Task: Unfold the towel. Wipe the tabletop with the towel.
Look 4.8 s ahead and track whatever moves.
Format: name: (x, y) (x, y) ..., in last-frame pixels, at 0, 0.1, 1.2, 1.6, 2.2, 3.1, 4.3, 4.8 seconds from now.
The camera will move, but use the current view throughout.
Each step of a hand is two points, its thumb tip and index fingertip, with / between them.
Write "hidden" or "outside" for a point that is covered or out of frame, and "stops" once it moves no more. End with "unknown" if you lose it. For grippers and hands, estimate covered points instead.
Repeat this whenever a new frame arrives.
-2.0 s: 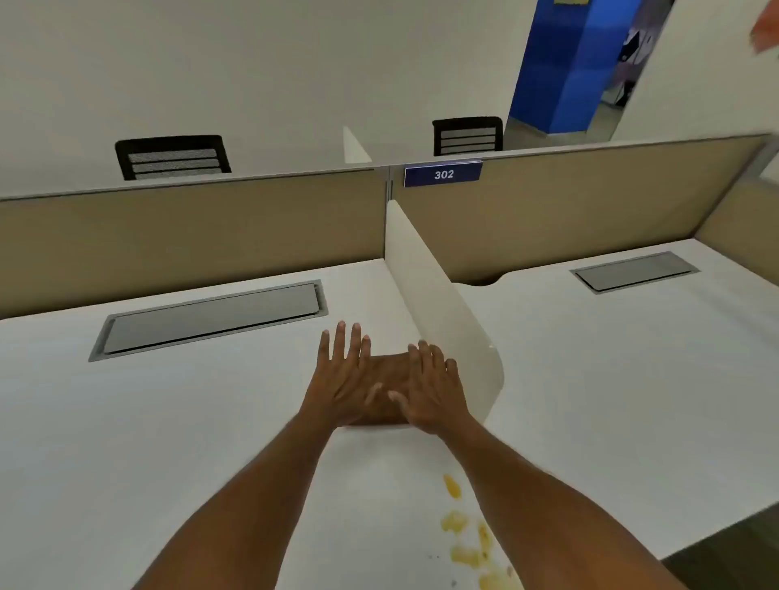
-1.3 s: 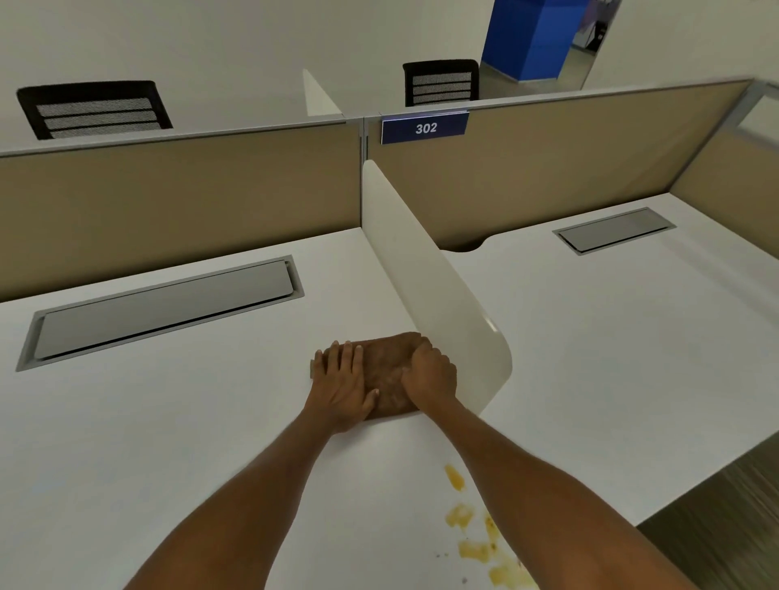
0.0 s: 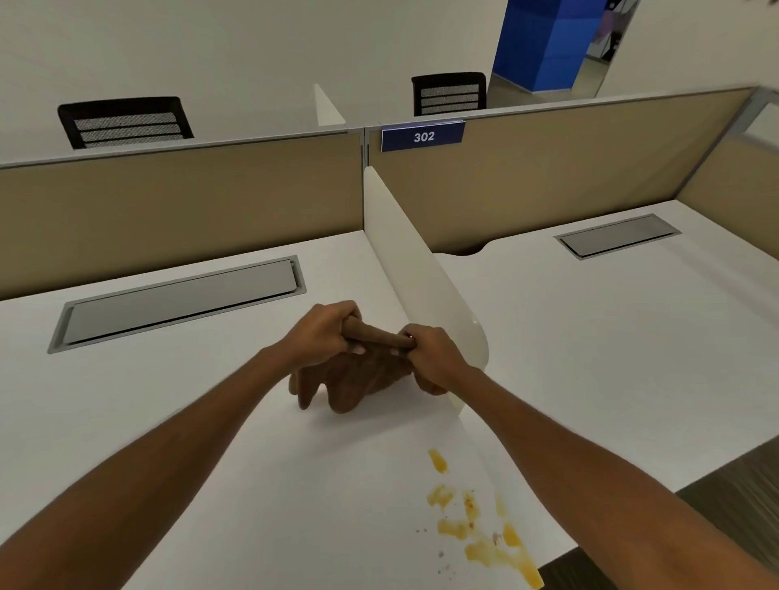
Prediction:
brown towel: (365, 367) (365, 372) (401, 475) (400, 473) (418, 511) (438, 544) (412, 571) (434, 550)
left hand: (362, 351)/(357, 331) (357, 357)/(354, 336) (363, 419)/(341, 411) (354, 464)/(319, 429) (365, 517)/(340, 470) (308, 534)/(284, 483) (309, 533)/(287, 486) (316, 536)/(286, 485)
right hand: (399, 348)/(402, 351) (401, 352)/(403, 353) (435, 406)/(427, 406) (382, 455)/(386, 412) (397, 503)/(400, 454) (431, 507)/(450, 461) (393, 586)/(404, 516) (424, 526)/(441, 471)

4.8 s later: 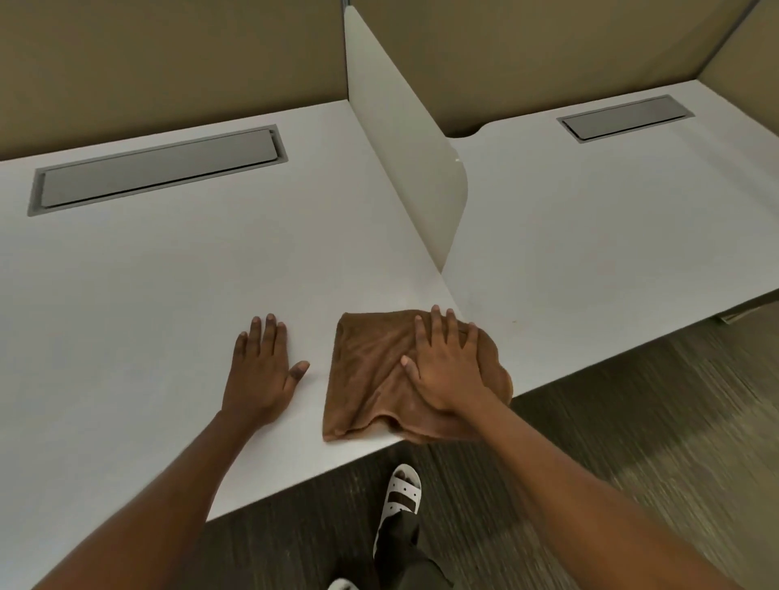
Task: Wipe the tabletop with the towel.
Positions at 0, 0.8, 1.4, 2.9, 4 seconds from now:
brown towel: (411, 375) (402, 332) (409, 368) (419, 329) (427, 347)
left hand: (304, 357)/(277, 326) (300, 353)/(278, 324) (304, 350)/(277, 331) (391, 279)/(375, 280) (402, 286)/(387, 255)
right hand: (402, 353)/(420, 314) (396, 324)/(412, 291) (407, 387)/(425, 345) (457, 262)/(461, 265) (446, 310)/(448, 308)

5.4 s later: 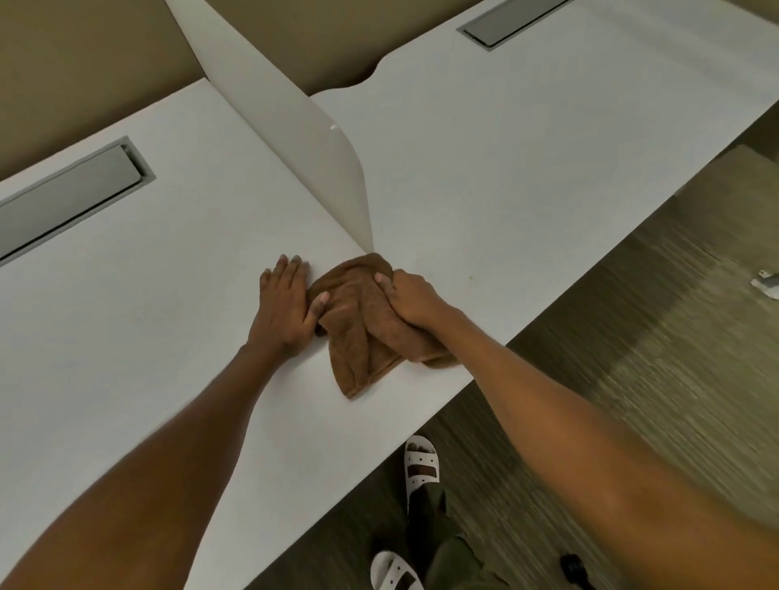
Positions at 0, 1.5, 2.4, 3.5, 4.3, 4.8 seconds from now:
brown towel: (372, 324) (387, 400) (365, 424) (333, 458) (403, 389) (390, 350)
left hand: (322, 290)/(303, 265) (311, 373)/(299, 331) (307, 376)/(295, 339) (308, 376)/(296, 335) (306, 372)/(286, 332) (311, 372)/(290, 330)
right hand: (377, 274)/(386, 294) (408, 418)/(412, 424) (428, 402)/(450, 399) (357, 455)/(396, 442) (458, 349)/(466, 340) (400, 290)/(404, 298)

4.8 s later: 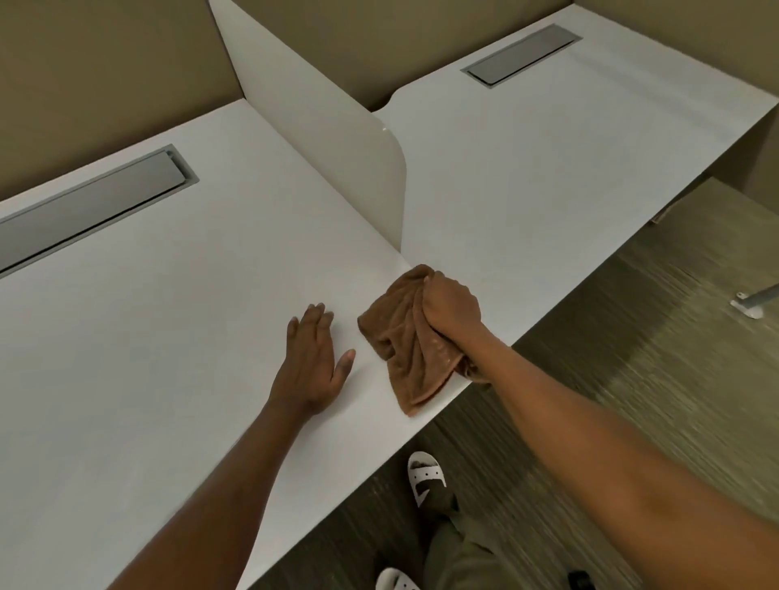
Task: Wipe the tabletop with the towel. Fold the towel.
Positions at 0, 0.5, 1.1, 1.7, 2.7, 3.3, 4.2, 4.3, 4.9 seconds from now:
brown towel: (416, 337) (388, 310) (377, 339) (350, 365) (331, 374) (269, 286) (243, 290) (242, 283) (234, 270)
left hand: (351, 348)/(329, 313) (348, 344)/(325, 313) (303, 347)/(288, 326) (288, 306)/(296, 339) (310, 342)/(303, 347) (217, 286)/(218, 283) (166, 278)/(165, 259) (160, 277)/(165, 260) (130, 242)/(150, 238)
right hand: (427, 281)/(429, 290) (397, 254)/(401, 265) (320, 324)/(329, 293) (304, 353)/(289, 322) (326, 372)/(356, 352) (315, 287)/(319, 257) (278, 233)/(289, 238) (272, 243)/(284, 245) (292, 229)/(310, 207)

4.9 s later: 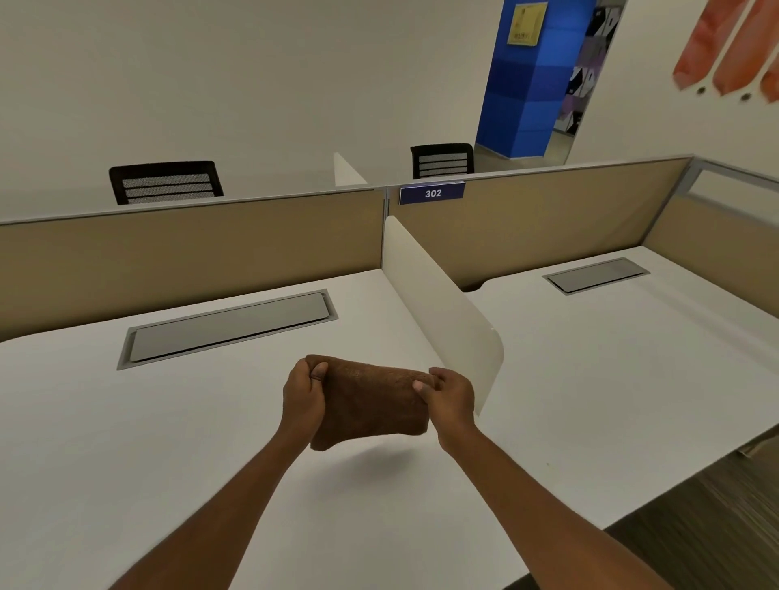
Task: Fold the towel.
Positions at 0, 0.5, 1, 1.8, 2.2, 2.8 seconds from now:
brown towel: (369, 401) (386, 402) (395, 379) (400, 373) (396, 376) (394, 375)
left hand: (316, 365)/(326, 365) (363, 391)/(345, 366) (364, 366)/(355, 355) (361, 356)/(365, 364) (363, 358)/(356, 371) (350, 346)/(349, 364)
right hand: (416, 384)/(429, 370) (436, 360)/(435, 369) (419, 354)/(419, 346) (424, 332)/(420, 336) (419, 350)/(428, 330) (404, 363)/(412, 353)

